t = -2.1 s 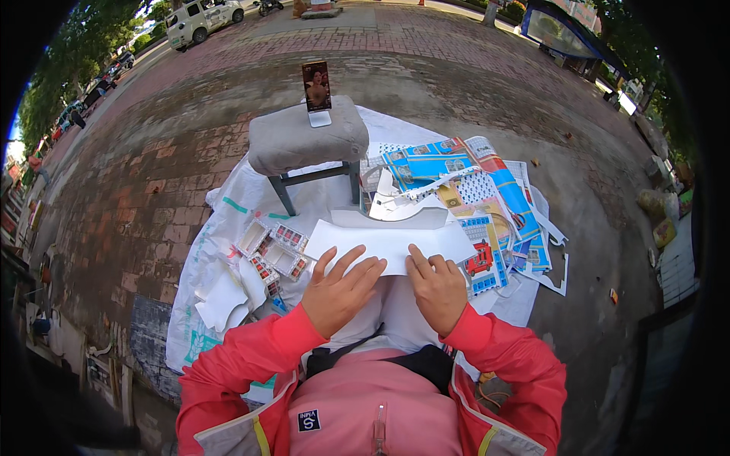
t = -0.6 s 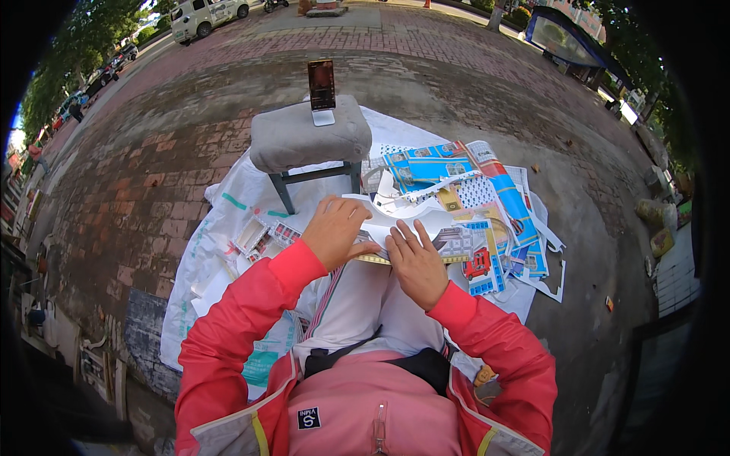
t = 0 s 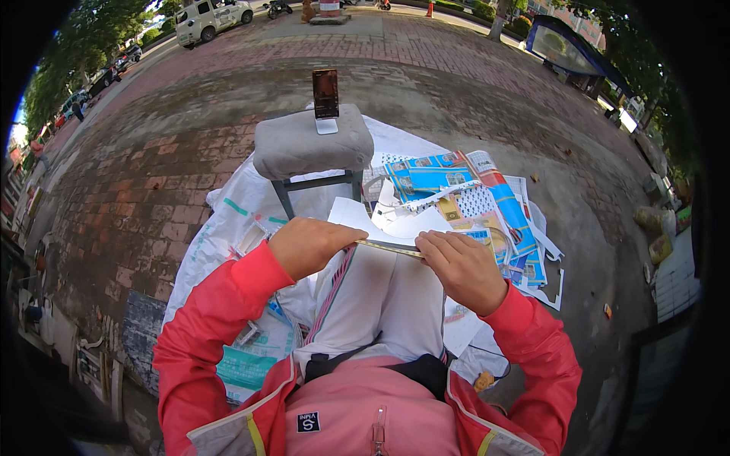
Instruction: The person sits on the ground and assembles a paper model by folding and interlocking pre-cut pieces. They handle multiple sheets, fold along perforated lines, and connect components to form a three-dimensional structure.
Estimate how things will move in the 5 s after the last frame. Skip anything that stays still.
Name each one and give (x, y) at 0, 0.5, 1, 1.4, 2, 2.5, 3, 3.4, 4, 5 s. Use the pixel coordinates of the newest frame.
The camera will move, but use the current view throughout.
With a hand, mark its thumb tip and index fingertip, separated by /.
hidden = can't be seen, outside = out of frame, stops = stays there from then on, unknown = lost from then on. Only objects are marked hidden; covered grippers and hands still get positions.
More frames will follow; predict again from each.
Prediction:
folded paper model piece with grey tile pattern and yellow trim: (388, 234) (400, 244) (386, 229) (383, 228) (384, 231) (388, 283) (283, 236) (325, 240) (365, 229) (387, 266)
left hand: (342, 246)/(361, 235) (345, 254)/(354, 239) outside outside (314, 452)/(369, 439) (386, 263)/(382, 258) (290, 190)/(325, 179) (312, 199)/(346, 198) (336, 254)/(315, 220) (349, 268)/(359, 239)
right hand: (428, 260)/(425, 243) (452, 279)/(466, 280) (462, 274)/(482, 281) (457, 277)/(474, 280) (450, 277)/(470, 282) (451, 271)/(463, 248) (377, 288)/(385, 251) (378, 281)/(376, 267) (384, 288)/(391, 274) (438, 239)/(435, 222)

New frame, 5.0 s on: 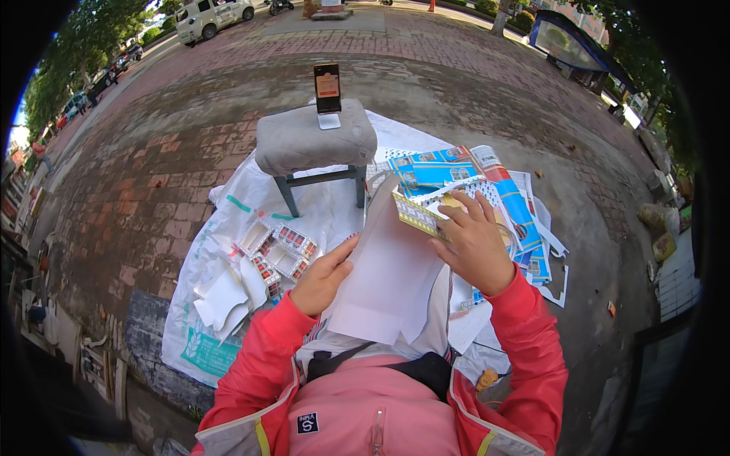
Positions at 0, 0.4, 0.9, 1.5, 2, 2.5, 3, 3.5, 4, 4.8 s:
folded paper model piece with grey tile pattern and yellow trim: (390, 262) (399, 250) (386, 232) (378, 251) (385, 256) (407, 228) (403, 224) (400, 247) (385, 269) (389, 274)
left hand: (352, 265)/(362, 235) (352, 239)/(374, 215) (283, 207)/(317, 204) (314, 237)/(309, 211) (326, 234)/(313, 204) (347, 259)/(343, 230) (341, 247)/(346, 237) (344, 250)/(358, 247) (334, 262)/(342, 271) (338, 295)/(337, 298)
right hand: (442, 235)/(440, 218) (463, 215)/(430, 229) (462, 221)/(446, 225) (444, 242)/(432, 246) (447, 247)/(435, 246) (464, 235)/(453, 232) (465, 238)/(450, 233) (452, 246)/(438, 244) (436, 260)/(424, 262) (437, 257)/(416, 256)

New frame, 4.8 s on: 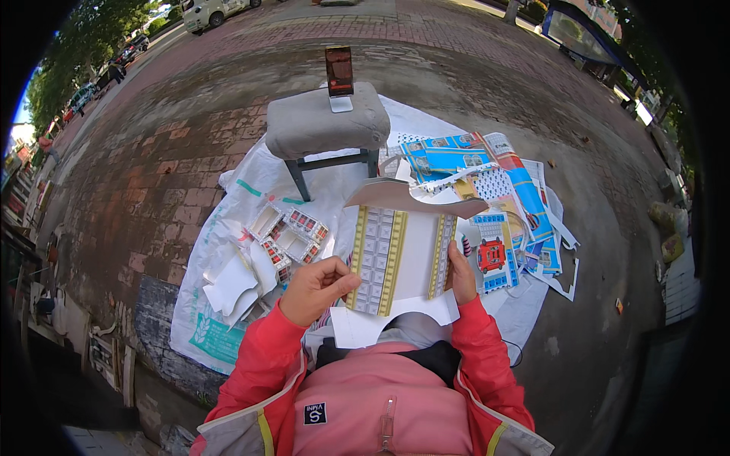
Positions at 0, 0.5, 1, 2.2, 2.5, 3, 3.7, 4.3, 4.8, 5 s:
folded paper model piece with grey tile pattern and yellow trim: (401, 260) (409, 248) (393, 236) hidden hidden hidden hidden hidden hidden hidden
pre-cut sheet with red car print: (492, 254) (492, 254) (492, 254) (492, 254) (488, 245) (534, 180) (428, 175) (430, 163) (442, 172) (446, 171)
left hand: (350, 280)/(349, 284) (357, 267)/(354, 271) (324, 246)/(329, 237) (282, 257)/(280, 248) (357, 219)/(358, 207) (390, 204)/(396, 198) (345, 188)/(369, 178) (365, 198)/(380, 181) (418, 234)/(423, 222) (416, 230)/(425, 217)
right hand: (451, 243)/(429, 242) (463, 239)/(445, 234) (467, 241)/(450, 248) (458, 248)/(457, 245) (447, 221)/(445, 221) (556, 161)/(546, 169) (391, 331)/(386, 309) (459, 217)/(443, 201) (457, 227)/(451, 212) (456, 225)/(448, 211)

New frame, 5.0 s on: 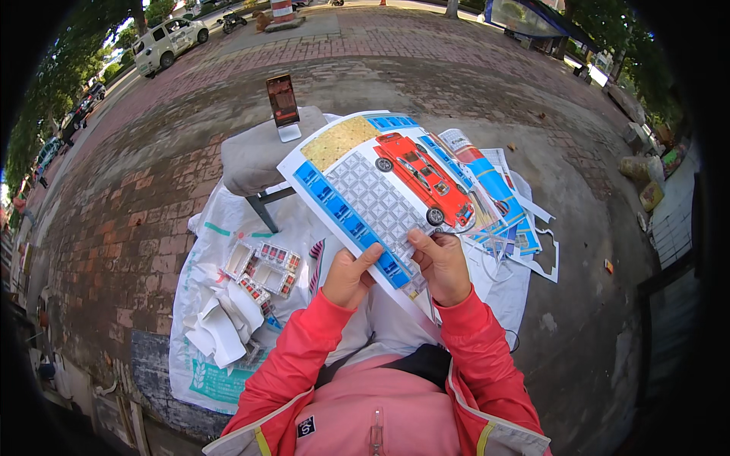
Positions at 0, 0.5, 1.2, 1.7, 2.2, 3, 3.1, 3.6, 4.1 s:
pre-cut sheet with red car print: (382, 188) (383, 193) (358, 189) (383, 191) (367, 201) (458, 194) (460, 189) (437, 199) (449, 189)
left hand: (375, 245)/(384, 231) (377, 238)/(375, 217) (373, 244)/(362, 218) (375, 239)/(372, 216) (374, 235)/(366, 214) (421, 246)/(414, 245) (422, 245)/(416, 244) (421, 237)/(423, 231) (410, 202)/(418, 189)
right hand: (414, 234)/(405, 221) (406, 242)/(397, 235) (392, 263)/(385, 250) (400, 258)/(388, 246) (408, 251)/(418, 246) (431, 246)/(433, 242) (431, 245)/(434, 241) (444, 250)/(440, 243) (446, 279)/(444, 245)

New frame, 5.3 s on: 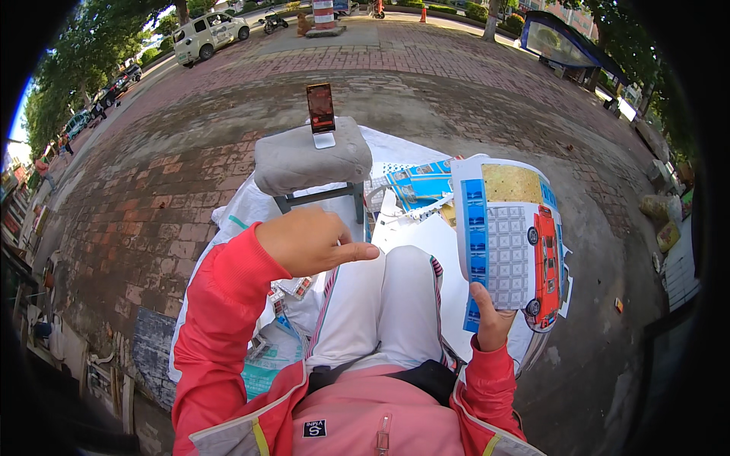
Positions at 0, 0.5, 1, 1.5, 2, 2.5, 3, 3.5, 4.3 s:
pre-cut sheet with red car print: (508, 242) (516, 242) (500, 244) (531, 234) (484, 245) (489, 235) (479, 248) (491, 277) (479, 251)
left hand: (372, 257)/(340, 255) (215, 174)/(155, 154) (461, 256)/(451, 267) (459, 262)/(455, 266) (464, 265)/(465, 269) (461, 267)/(465, 272) (434, 216)/(439, 207) (472, 263)/(480, 260) (386, 269)/(432, 253)
right hand: (476, 288)/(489, 264) (475, 287)/(490, 263) (473, 288)/(485, 261) (470, 295)/(482, 263) (485, 295)/(485, 263) (491, 300)/(484, 267) (483, 308)/(479, 270) (479, 294)/(479, 250) (454, 279)/(459, 254)

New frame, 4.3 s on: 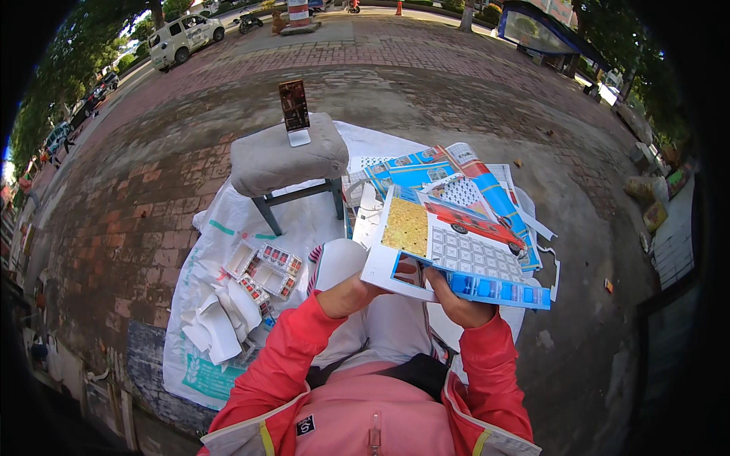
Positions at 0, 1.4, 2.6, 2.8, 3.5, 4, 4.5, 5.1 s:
pre-cut sheet with red car print: (454, 245) (415, 233) (395, 238) (396, 238) (379, 263) (363, 287) (362, 296) (346, 305)
left hand: (357, 269)/(407, 249) (375, 256)/(380, 238) (375, 271)/(373, 252) (373, 274)/(371, 255) (351, 355)/(362, 347) (364, 301)/(384, 240) (372, 286)/(391, 248) (370, 294)/(363, 272)
right hand: (430, 274)/(433, 249) (406, 269)/(415, 246) (417, 271)/(415, 248) (416, 274)/(410, 253) (414, 275)/(415, 244) (399, 297)/(395, 280) (402, 291)/(397, 283) (391, 297)/(389, 285)

